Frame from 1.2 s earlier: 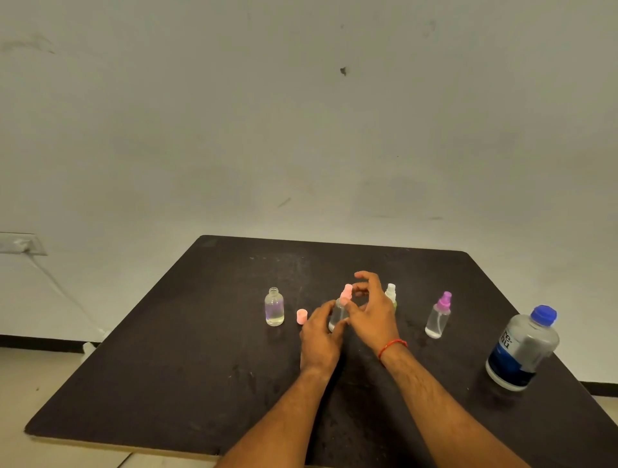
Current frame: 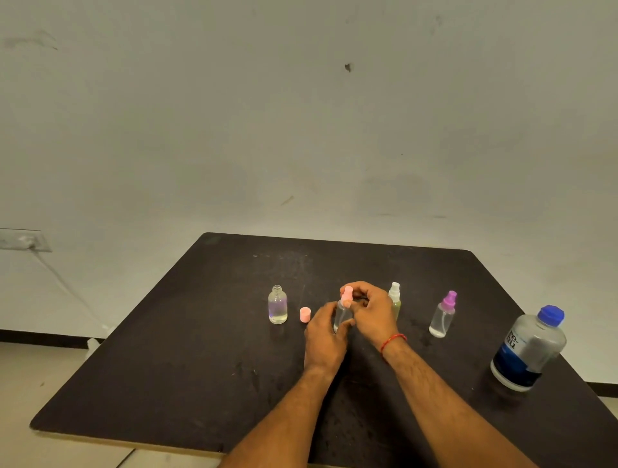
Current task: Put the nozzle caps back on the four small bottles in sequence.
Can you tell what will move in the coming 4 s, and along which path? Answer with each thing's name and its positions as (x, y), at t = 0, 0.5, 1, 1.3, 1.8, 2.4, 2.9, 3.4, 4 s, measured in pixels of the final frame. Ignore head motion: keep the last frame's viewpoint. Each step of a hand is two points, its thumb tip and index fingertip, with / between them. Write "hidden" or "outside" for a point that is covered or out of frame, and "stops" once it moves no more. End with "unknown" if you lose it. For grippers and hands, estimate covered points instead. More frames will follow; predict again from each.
small clear spray bottle: (342, 317) (338, 313) (342, 307) (342, 311) (337, 303) stops
pink bottle cap: (305, 315) (305, 315) (305, 315) (305, 314) (304, 314) (295, 290) (288, 290) stops
left hand: (350, 318)/(348, 309) (343, 314)/(349, 312) (340, 313)/(338, 299) (323, 311)/(323, 313) (283, 308)/(262, 286) (292, 309)/(280, 293) (295, 311)/(281, 295) (296, 313)/(287, 299) (295, 312)/(283, 295)
right hand: (344, 299)/(342, 290) (341, 296)/(344, 279) (343, 294)/(348, 279) (353, 300)/(350, 289) (304, 311)/(307, 300) (295, 298)/(291, 279) (291, 298)/(281, 285) (272, 288)/(295, 288) (289, 295)/(288, 273)

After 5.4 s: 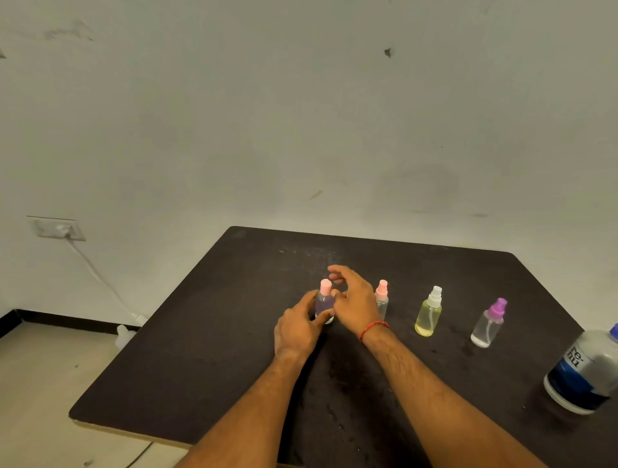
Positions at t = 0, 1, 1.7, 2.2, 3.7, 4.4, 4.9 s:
left hand: (333, 306)/(321, 288) (331, 308)/(324, 294) (323, 309)/(326, 295) (322, 309)/(322, 291) (333, 306)/(316, 288) (365, 403)/(349, 365) (379, 449)/(356, 377)
right hand: (334, 293)/(330, 270) (328, 294)/(322, 288) (324, 290)/(327, 283) (325, 289)/(327, 280) (334, 308)/(346, 282) (426, 406)/(438, 367) (461, 439)/(465, 383)

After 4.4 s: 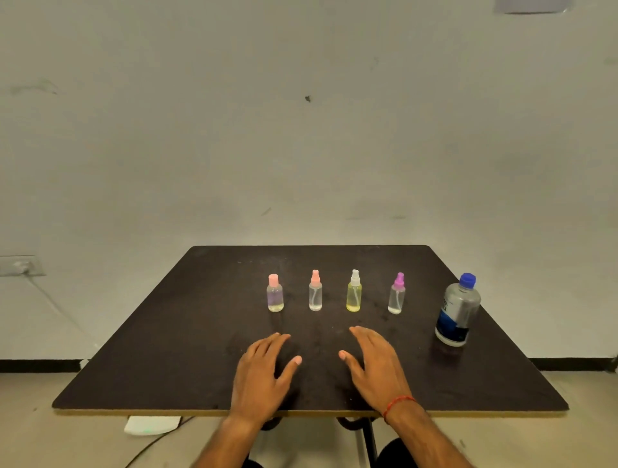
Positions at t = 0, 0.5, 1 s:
left hand: (298, 354)/(288, 333) (304, 378)/(293, 340) (304, 371)/(294, 337)
right hand: (342, 350)/(352, 323) (362, 364)/(371, 332) (357, 363)/(369, 329)

